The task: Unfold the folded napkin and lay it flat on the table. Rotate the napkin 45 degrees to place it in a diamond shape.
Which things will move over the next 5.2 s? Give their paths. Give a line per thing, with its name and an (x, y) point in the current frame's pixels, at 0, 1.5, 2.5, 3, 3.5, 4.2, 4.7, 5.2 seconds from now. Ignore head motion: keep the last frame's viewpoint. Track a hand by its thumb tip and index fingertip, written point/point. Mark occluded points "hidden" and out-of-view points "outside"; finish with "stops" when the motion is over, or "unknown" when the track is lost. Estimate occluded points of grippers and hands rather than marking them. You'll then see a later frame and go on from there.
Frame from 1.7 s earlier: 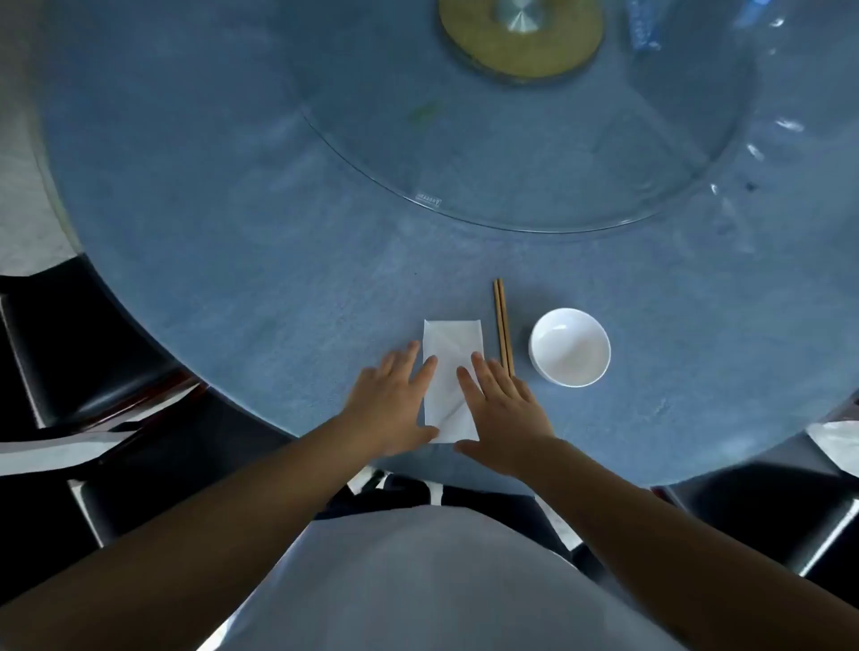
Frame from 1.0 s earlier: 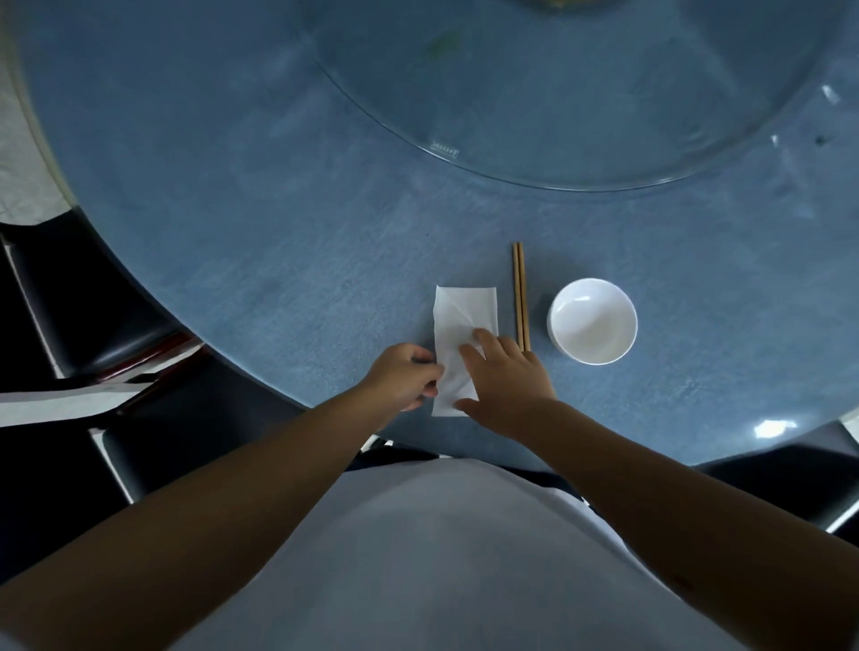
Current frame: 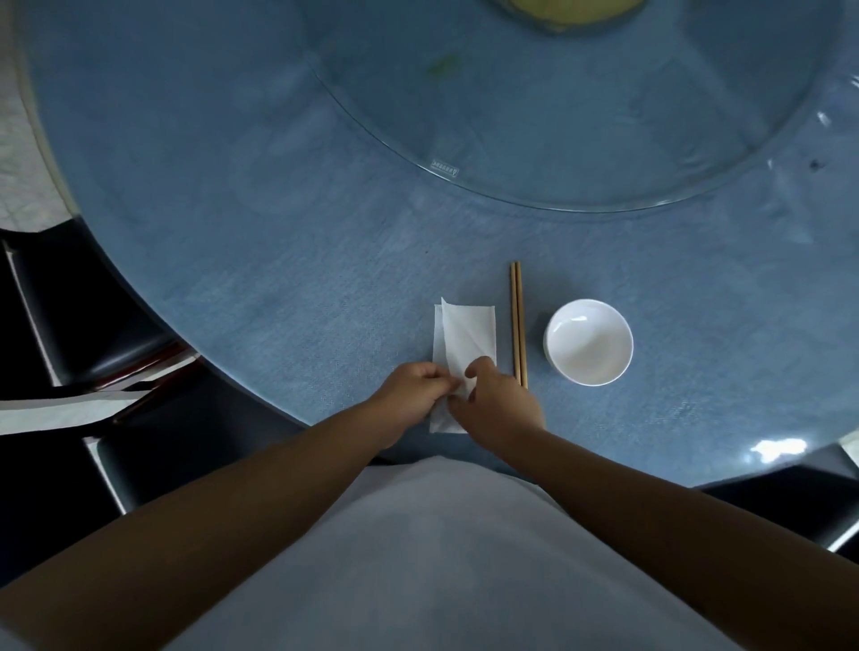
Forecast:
white paper napkin: (464, 364) (402, 370) (395, 367) (395, 367) (393, 366) (385, 353) (381, 347) (367, 334)
left hand: (457, 378)/(460, 387) (357, 372)/(356, 373) (381, 410)/(352, 338) (347, 333)/(338, 300) (342, 314)/(344, 316) (336, 297)/(337, 299) (329, 289)/(331, 290) (323, 264)/(328, 264)
right hand: (449, 394)/(466, 378) (453, 382)/(450, 387) (417, 385)/(433, 323) (438, 319)/(439, 293) (435, 315)/(435, 307) (435, 303)/(437, 312) (436, 302)/(442, 305) (431, 312)/(441, 324)

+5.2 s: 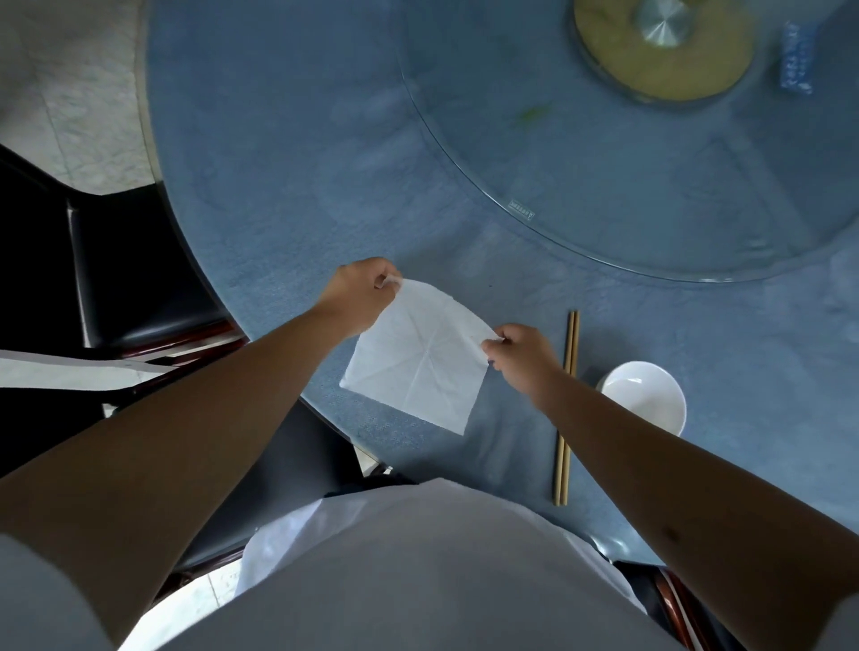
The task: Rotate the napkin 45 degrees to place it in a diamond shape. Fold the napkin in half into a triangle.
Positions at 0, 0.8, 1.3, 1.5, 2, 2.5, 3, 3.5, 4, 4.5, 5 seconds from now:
white paper napkin: (421, 356) (439, 343) (439, 343) (439, 343) (439, 343) (439, 343) (440, 348) (442, 376) (431, 367) (429, 361) (430, 360)
left hand: (395, 281)/(400, 282) (428, 355)/(416, 301) (414, 375)/(385, 308) (423, 377)/(387, 309) (450, 426)/(430, 357) (441, 432)/(439, 400) (451, 405)/(445, 406) (403, 427)/(410, 404) (393, 402)/(391, 396) (380, 369)/(374, 383) (384, 363)/(376, 373)
right hand: (489, 345)/(496, 360) (472, 355)/(488, 307) (466, 367)/(488, 316) (467, 361)/(496, 309) (452, 335)/(448, 291) (475, 415)/(481, 371) (472, 414)/(468, 379) (484, 417)/(469, 417) (456, 378)/(458, 374) (462, 341)/(477, 361) (464, 338)/(475, 356)

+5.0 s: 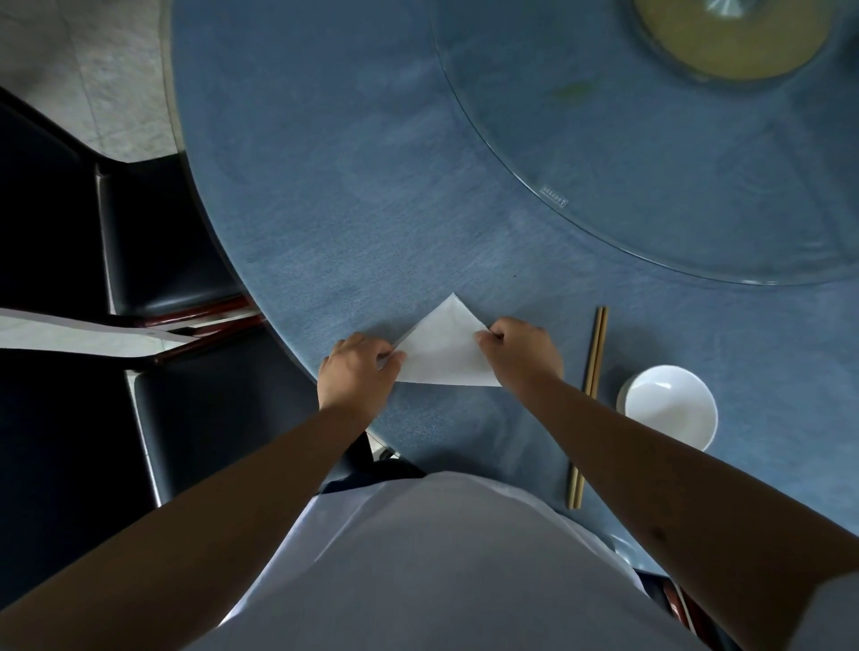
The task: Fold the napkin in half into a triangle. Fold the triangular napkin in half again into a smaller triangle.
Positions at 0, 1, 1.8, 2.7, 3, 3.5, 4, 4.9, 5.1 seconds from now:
white paper napkin: (447, 350) (450, 348) (450, 348) (450, 348) (450, 349) (449, 350) (446, 347) (396, 362) (418, 355)
left hand: (399, 351)/(391, 360) (440, 417)/(430, 360) (436, 415)/(412, 357) (360, 394)/(344, 364) (361, 380)/(357, 379) (366, 366)/(359, 369) (367, 367)/(368, 369) (356, 326)/(370, 319) (410, 339)/(412, 329)
right hand: (484, 330)/(495, 349) (454, 429)/(458, 370) (450, 407)/(476, 352) (451, 441)/(463, 378) (450, 438)/(460, 380) (454, 433)/(464, 378) (456, 413)/(463, 367) (423, 369)/(424, 362) (442, 364)/(444, 358)

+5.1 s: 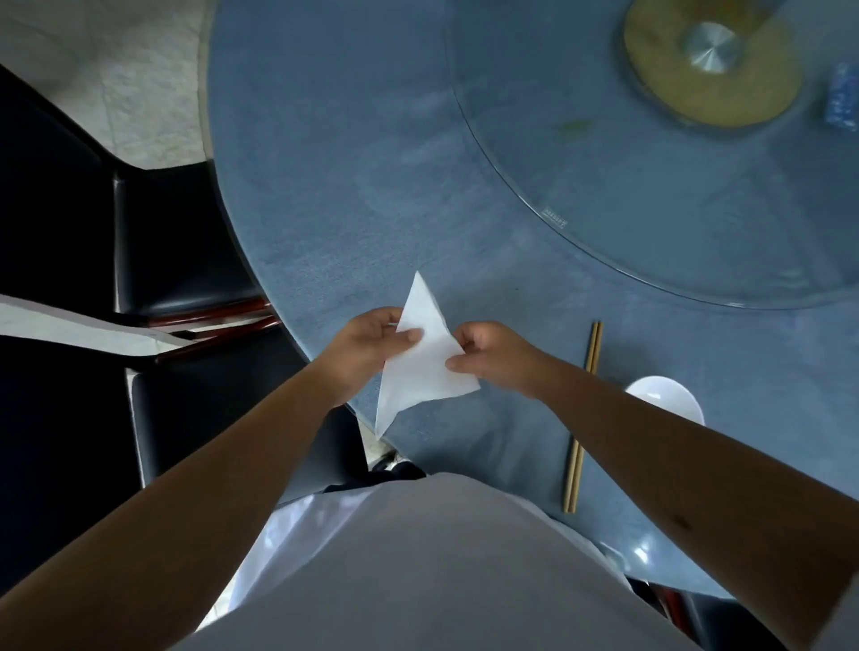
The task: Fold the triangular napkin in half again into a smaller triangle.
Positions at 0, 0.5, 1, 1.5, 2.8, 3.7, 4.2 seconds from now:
white paper napkin: (424, 357) (429, 345) (430, 340) (433, 348) (417, 369) (424, 369) (424, 369)
left hand: (421, 338)/(422, 330) (425, 294)/(423, 294) (438, 276)/(435, 278) (432, 292)/(439, 290) (378, 410)/(382, 380) (426, 400)/(409, 339) (419, 355)/(404, 318)
right hand: (448, 365)/(451, 358) (477, 340)/(480, 348) (474, 342)/(478, 333) (456, 413)/(452, 378) (452, 405)/(460, 351) (462, 412)/(473, 361) (472, 395)/(492, 348)

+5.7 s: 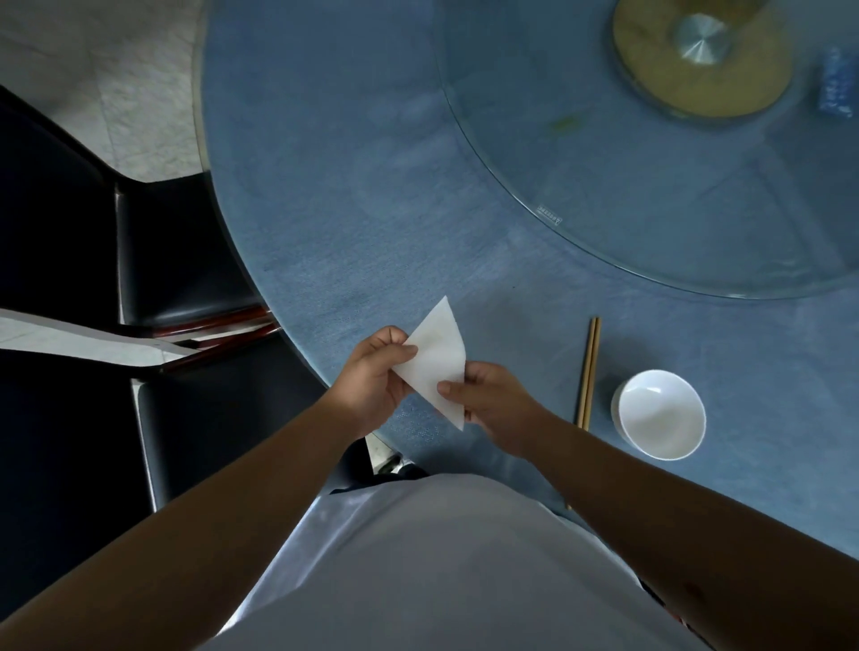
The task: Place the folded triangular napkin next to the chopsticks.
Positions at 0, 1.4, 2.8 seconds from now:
white paper napkin: (436, 361) (524, 413) (533, 401)
left hand: (415, 352)/(402, 354) (550, 363)/(547, 366) (562, 343)/(559, 347)
right hand: (436, 389)/(431, 381) (536, 472)/(530, 481) (543, 464)/(536, 482)

